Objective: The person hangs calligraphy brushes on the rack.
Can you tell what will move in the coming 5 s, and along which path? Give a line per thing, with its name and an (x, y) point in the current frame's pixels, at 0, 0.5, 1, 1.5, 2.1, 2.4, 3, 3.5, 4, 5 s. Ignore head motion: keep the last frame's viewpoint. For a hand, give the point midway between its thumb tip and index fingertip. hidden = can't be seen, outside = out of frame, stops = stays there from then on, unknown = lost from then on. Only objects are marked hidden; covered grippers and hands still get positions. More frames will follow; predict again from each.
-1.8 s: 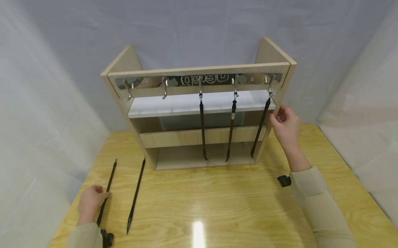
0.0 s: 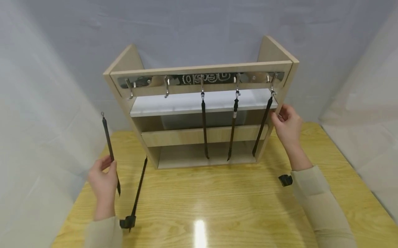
dark calligraphy brush: (111, 154) (133, 149) (153, 145) (164, 141) (167, 138) (168, 138) (172, 133) (175, 129) stops
left hand: (111, 157) (132, 154) (152, 150) (162, 147) (165, 144) (166, 143) (170, 139) (174, 134) (174, 134) (148, 157)

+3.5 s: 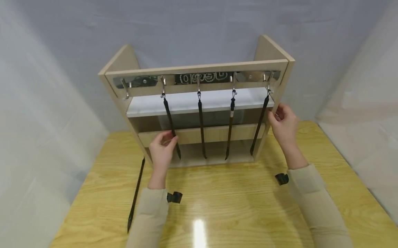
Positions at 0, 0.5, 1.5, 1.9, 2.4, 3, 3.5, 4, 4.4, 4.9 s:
dark calligraphy brush: (136, 193) (136, 193) (136, 193) (136, 193) (136, 193) (138, 193) (136, 193) (135, 194) (132, 190) (120, 171)
left hand: (171, 134) (171, 134) (145, 157) (132, 169) (132, 180) (135, 186) (134, 189) (133, 189) (129, 186) (118, 169)

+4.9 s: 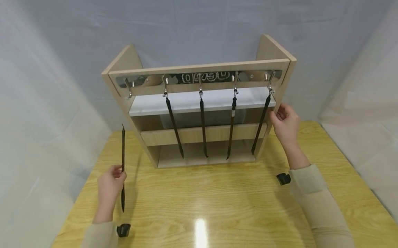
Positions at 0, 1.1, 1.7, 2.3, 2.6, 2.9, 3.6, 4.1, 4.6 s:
dark calligraphy brush: (123, 168) (130, 144) (132, 143) (132, 144) (134, 146) (134, 144) (135, 143) (138, 142) (144, 135)
left hand: (120, 168) (129, 152) (131, 151) (131, 151) (134, 154) (135, 151) (135, 149) (138, 149) (145, 141)

